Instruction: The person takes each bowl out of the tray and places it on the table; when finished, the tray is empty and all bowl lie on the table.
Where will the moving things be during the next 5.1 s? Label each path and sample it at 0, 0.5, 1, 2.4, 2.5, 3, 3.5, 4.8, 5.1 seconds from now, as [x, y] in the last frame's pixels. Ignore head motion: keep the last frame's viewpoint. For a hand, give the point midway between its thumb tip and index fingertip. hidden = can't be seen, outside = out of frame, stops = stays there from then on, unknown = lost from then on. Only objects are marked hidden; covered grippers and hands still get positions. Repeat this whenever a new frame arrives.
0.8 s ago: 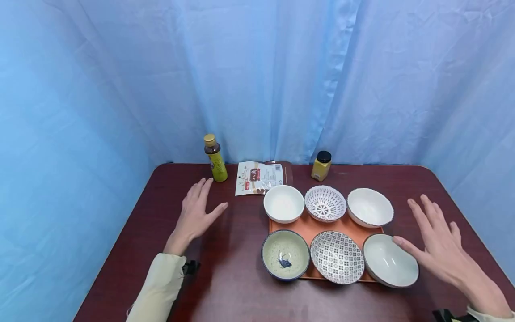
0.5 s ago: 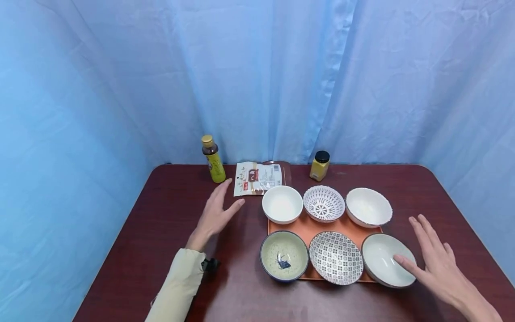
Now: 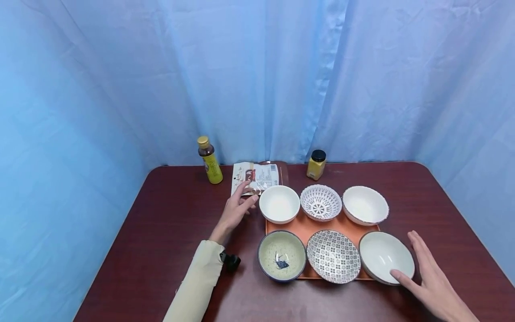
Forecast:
small white bowl: [279, 204] [279, 204] [279, 204] [275, 199] [272, 199] [253, 198] [246, 201] stops
left hand: [259, 188] [269, 192] [271, 195] [264, 193] [262, 192] [243, 192] [237, 196] [224, 192] [239, 206]

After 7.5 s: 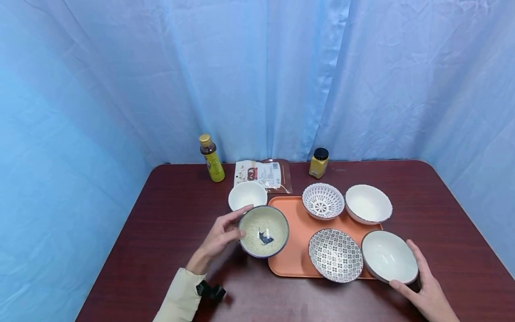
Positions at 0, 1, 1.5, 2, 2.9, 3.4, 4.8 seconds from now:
green bowl with blue fish motif: [264, 232] [208, 202] stops
left hand: [253, 219] [198, 197] [198, 201] [199, 202] [196, 199] [182, 193] [293, 193]

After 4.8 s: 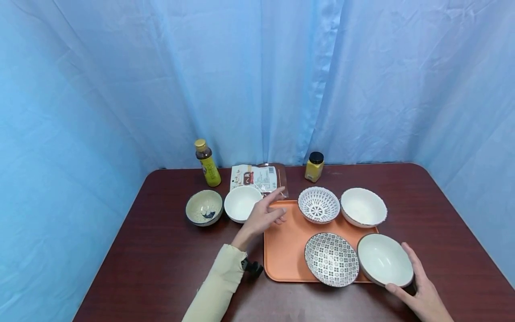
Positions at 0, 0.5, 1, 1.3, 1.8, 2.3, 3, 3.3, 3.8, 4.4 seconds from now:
white bowl with radial pattern: [319, 205] [319, 205] [319, 205] [319, 205] [315, 205] [306, 198] [279, 193] [262, 191] [236, 192] [208, 195]
left hand: [289, 197] [305, 196] [308, 196] [309, 196] [304, 196] [294, 191] [266, 186] [249, 185] [223, 188] [197, 193]

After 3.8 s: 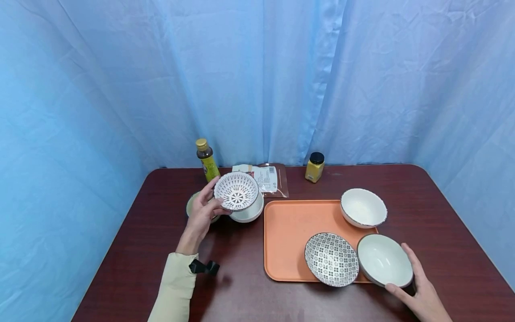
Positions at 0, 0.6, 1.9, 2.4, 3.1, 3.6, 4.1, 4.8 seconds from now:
white bowl with radial pattern: [237, 191] [209, 194] [167, 203] stops
left hand: [224, 187] [197, 192] [158, 203] [158, 207] [146, 206] [141, 196] [192, 189] [264, 212]

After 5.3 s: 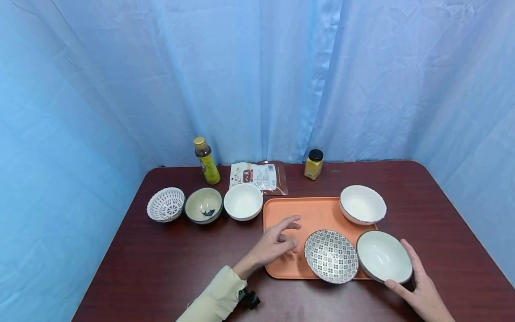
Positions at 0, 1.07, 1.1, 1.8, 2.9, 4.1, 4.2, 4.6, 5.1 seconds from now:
black and white checkered bowl: [332, 257] [329, 257] [328, 256] [283, 243] [238, 245] stops
left hand: [303, 228] [317, 241] [316, 241] [271, 232] [228, 236] [219, 230] [215, 227] [216, 212] [264, 202]

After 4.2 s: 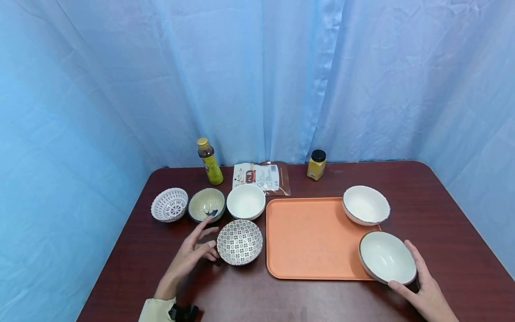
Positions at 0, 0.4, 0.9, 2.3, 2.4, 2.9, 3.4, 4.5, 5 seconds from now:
white bowl with scalloped rim: [366, 205] [366, 205] [366, 205] [366, 205] [366, 205] [366, 205] [367, 205] [353, 203] [340, 200]
left hand: [218, 227] [218, 212] [266, 202] [343, 198] [345, 198] [351, 196] [356, 197] [342, 196] [328, 193]

